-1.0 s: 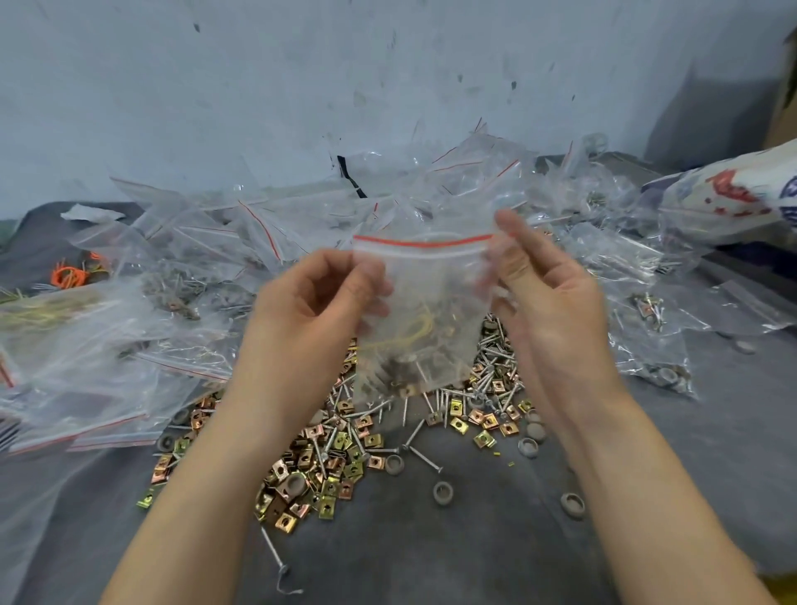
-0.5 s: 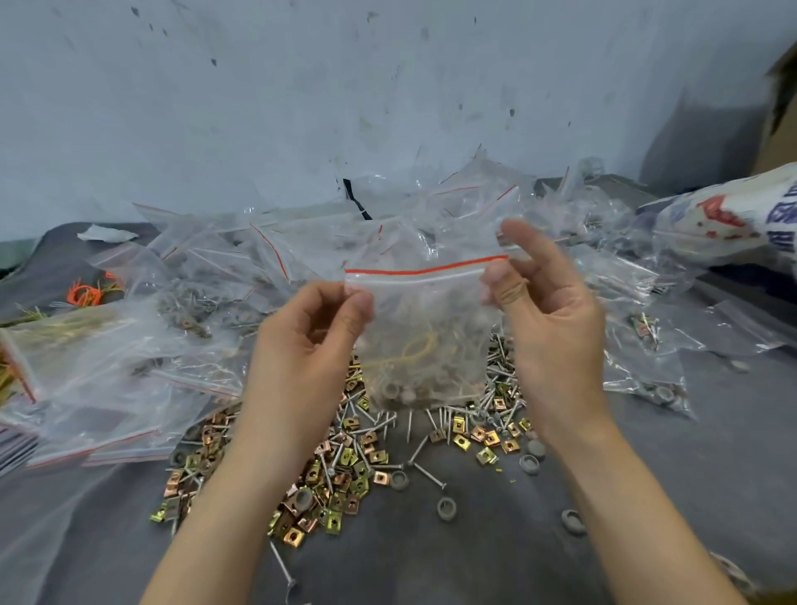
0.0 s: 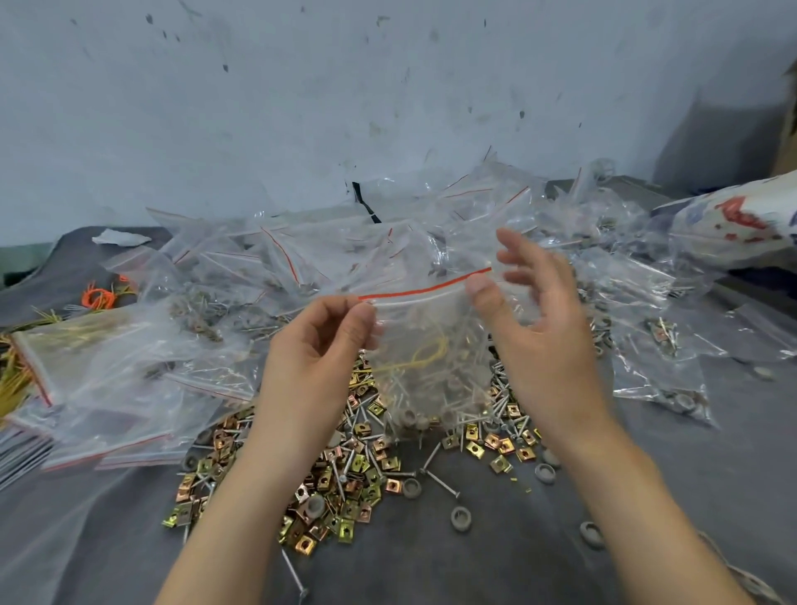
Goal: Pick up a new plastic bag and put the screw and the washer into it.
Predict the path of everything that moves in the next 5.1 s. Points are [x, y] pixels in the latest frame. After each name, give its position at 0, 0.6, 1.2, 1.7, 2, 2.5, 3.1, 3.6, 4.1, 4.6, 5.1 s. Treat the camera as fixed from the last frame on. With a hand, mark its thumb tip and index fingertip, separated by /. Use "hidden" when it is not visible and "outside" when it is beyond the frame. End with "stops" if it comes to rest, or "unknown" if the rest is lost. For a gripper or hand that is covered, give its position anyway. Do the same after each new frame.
clear red-striped zip bag containing screws, washers and a yellow tie: [430, 355] [428, 370] [429, 373] [427, 371] [427, 373] [426, 375] [410, 371] [407, 370] [416, 378] [418, 375] [424, 368]
left hand: [365, 308]/[377, 313] [388, 320]/[397, 326] [401, 326]/[413, 329] [390, 322]/[397, 329] [405, 325]/[419, 324] [410, 331]/[419, 327] [374, 314]/[380, 313] [372, 313]/[375, 306] [427, 319]/[424, 319] [418, 322]/[420, 323] [396, 324]/[400, 322]
right hand: [478, 272]/[493, 232] [401, 315]/[395, 257] [405, 317]/[400, 310] [414, 314]/[413, 305] [416, 318]/[413, 308] [410, 325]/[414, 323] [454, 306]/[457, 311] [449, 310]/[453, 317] [429, 313]/[418, 310] [447, 305]/[435, 302] [483, 295]/[466, 301]

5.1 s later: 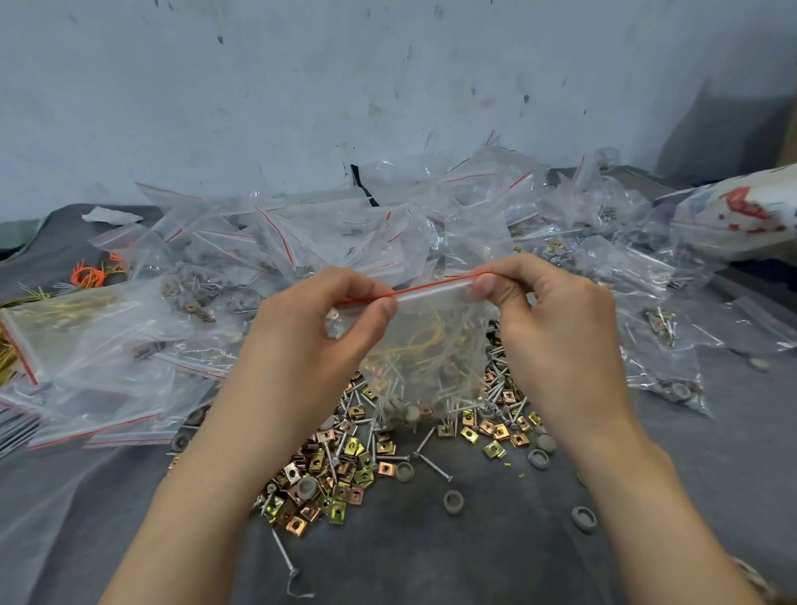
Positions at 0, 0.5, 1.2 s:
clear red-striped zip bag containing screws, washers and a yellow tie: [421, 351] [421, 345] [400, 355]
left hand: [393, 304]/[397, 302] [366, 292]/[364, 294] [342, 282]/[344, 281]
right hand: [483, 278]/[466, 283] [453, 273]/[455, 229] [426, 287]/[437, 292]

